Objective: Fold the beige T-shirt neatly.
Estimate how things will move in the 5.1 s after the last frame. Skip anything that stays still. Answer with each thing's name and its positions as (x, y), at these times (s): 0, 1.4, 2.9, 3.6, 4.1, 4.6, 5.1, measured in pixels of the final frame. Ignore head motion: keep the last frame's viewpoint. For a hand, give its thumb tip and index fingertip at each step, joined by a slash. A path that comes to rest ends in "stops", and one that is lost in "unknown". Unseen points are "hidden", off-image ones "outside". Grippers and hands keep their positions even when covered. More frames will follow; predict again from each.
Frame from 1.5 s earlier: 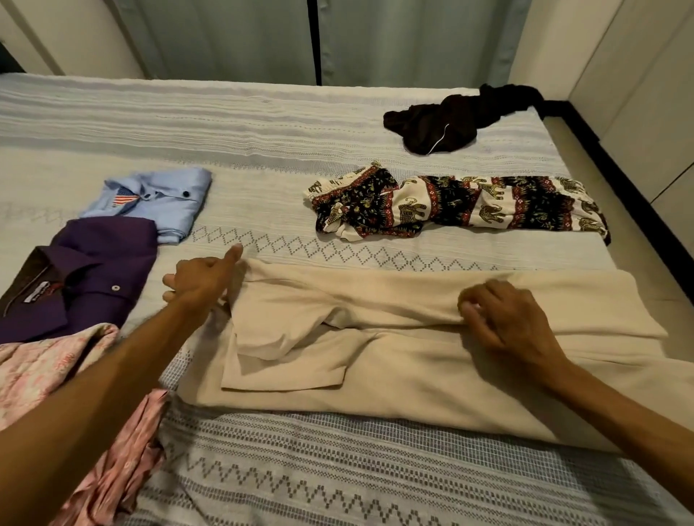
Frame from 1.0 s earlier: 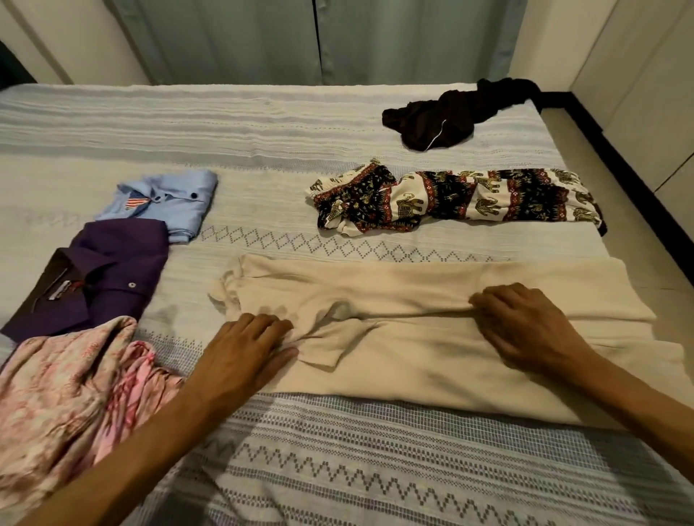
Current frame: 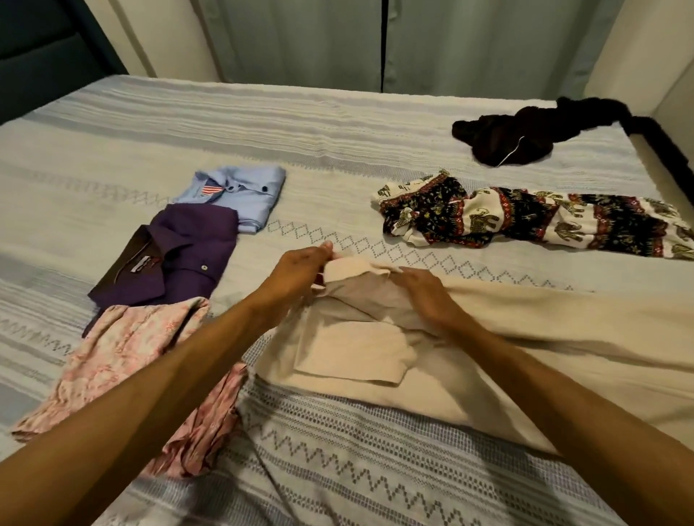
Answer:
beige T-shirt: (488, 352) (489, 362) (495, 352) (503, 359) (514, 366) (505, 357) (524, 352)
left hand: (332, 240)/(337, 267) (377, 295)/(374, 260) (344, 289)/(346, 285) (463, 348)/(461, 307) (522, 346)/(532, 328) (632, 408)/(610, 370) (632, 390)/(604, 378)
right hand: (391, 277)/(387, 292) (414, 262)/(407, 270) (409, 299)/(414, 295) (646, 368)/(634, 345) outside outside outside

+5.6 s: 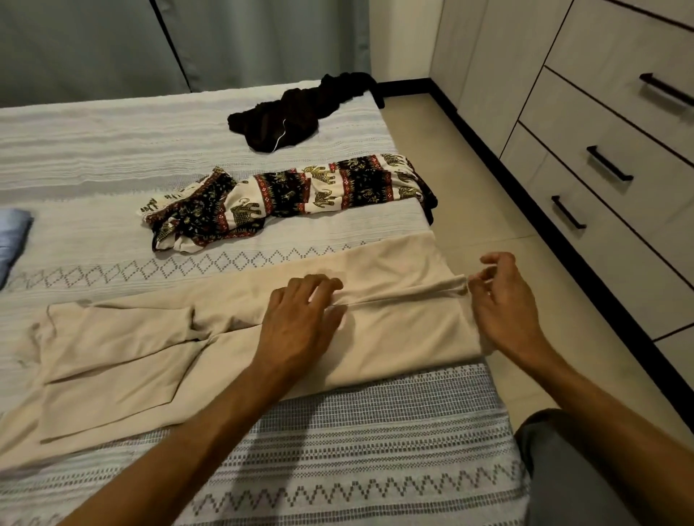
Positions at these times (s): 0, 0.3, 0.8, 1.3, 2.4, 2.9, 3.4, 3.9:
beige T-shirt: (255, 331) (262, 336) (289, 332) (267, 331) (237, 337) (234, 338) (259, 339) (208, 344)
left hand: (342, 306)/(338, 283) (358, 321)/(344, 287) (244, 314)/(226, 285) (243, 310)/(225, 284) (140, 318)/(131, 282) (187, 405)/(179, 398) (244, 325)/(234, 293) (115, 373)/(112, 327)
right hand: (473, 275)/(483, 260) (407, 296)/(420, 263) (429, 266)/(458, 281) (295, 237)/(311, 241) (296, 295)/(342, 287) (291, 290)/(312, 295) (314, 288)/(329, 292) (76, 296)/(93, 277)

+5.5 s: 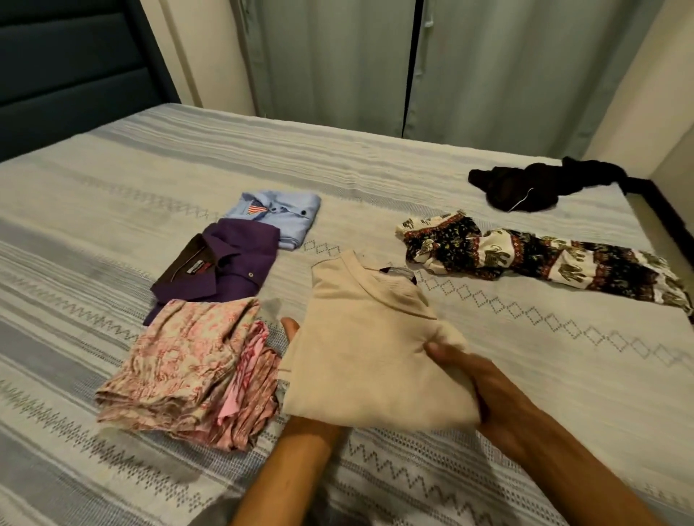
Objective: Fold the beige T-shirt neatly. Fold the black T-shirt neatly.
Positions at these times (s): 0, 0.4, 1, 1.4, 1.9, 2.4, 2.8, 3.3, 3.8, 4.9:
beige T-shirt: hidden (320, 262) (304, 281) stops
black T-shirt: (539, 182) (539, 182) (539, 182) (539, 182) (536, 184) (604, 353) outside outside outside outside
elephant-print garment: (537, 258) (537, 258) (537, 258) (537, 258) (528, 243) (506, 298) stops

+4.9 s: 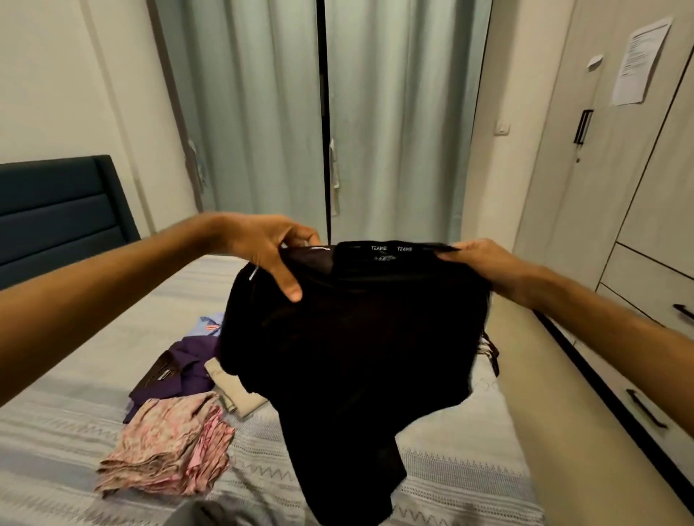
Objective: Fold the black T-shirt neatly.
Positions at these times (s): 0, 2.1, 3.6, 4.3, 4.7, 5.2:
black T-shirt: (358, 352) (428, 265) (394, 397) (399, 378) (430, 346) (412, 319)
left hand: (294, 301)/(309, 272) (349, 222)/(342, 215) (344, 369)/(328, 354) (317, 381)/(310, 391) (311, 252)/(311, 254) (304, 252)/(306, 237)
right hand: (435, 257)/(433, 269) (519, 234)/(516, 234) (449, 380)/(464, 366) (476, 390)/(490, 380) (537, 281)/(529, 270) (537, 273)/(535, 272)

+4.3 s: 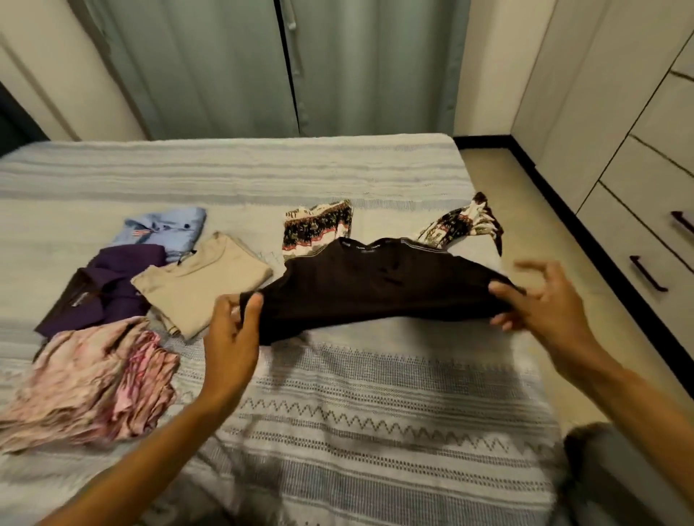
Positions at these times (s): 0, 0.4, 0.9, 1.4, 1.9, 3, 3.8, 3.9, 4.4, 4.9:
black T-shirt: (380, 284) (438, 238) (401, 184) (412, 375) (381, 383) (388, 374) (390, 370) (388, 368) (386, 372) (386, 374)
left hand: (258, 298)/(252, 311) (137, 27)/(133, 29) outside (33, 229)/(56, 146) (285, 300)/(287, 287) (326, 480)/(314, 469) (243, 424)/(268, 384) (238, 419)/(257, 388) (234, 443)/(267, 414) (244, 438)/(253, 423)
right hand: (494, 289)/(512, 271) outside/(686, 29) outside outside (454, 287)/(449, 287) (465, 465)/(466, 461) (525, 402)/(510, 379) (529, 411)/(512, 388) (545, 425)/(515, 388) (559, 455)/(526, 418)

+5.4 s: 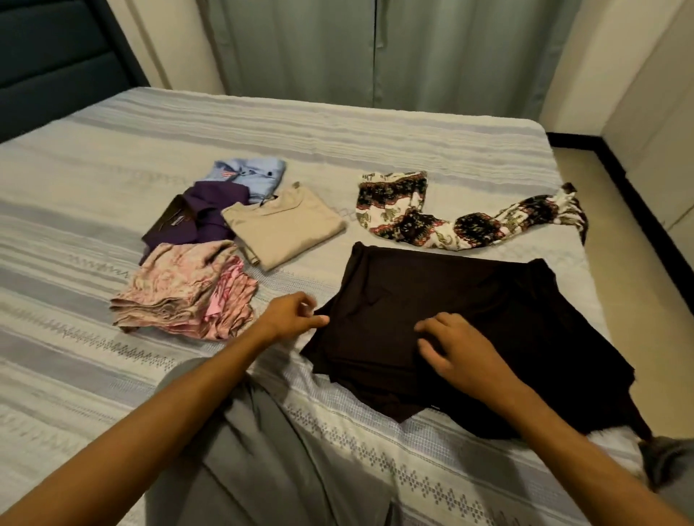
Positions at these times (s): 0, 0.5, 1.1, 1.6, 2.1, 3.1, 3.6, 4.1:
black T-shirt: (466, 336) (437, 333) (435, 332) (430, 334) (444, 327) (446, 337) (466, 324) (479, 341)
left hand: (324, 318)/(312, 310) (297, 286)/(290, 298) (293, 288)/(292, 296) (280, 280)/(272, 289) (348, 286)/(342, 282) (358, 340)/(325, 344) (369, 330)/(365, 310) (425, 374)/(435, 365)
right hand: (418, 342)/(417, 327) (367, 335)/(361, 331) (343, 330)/(345, 337) (309, 372)/(321, 335) (380, 317)/(364, 313) (356, 306)/(326, 264) (381, 235)/(372, 240) (418, 255)/(410, 249)

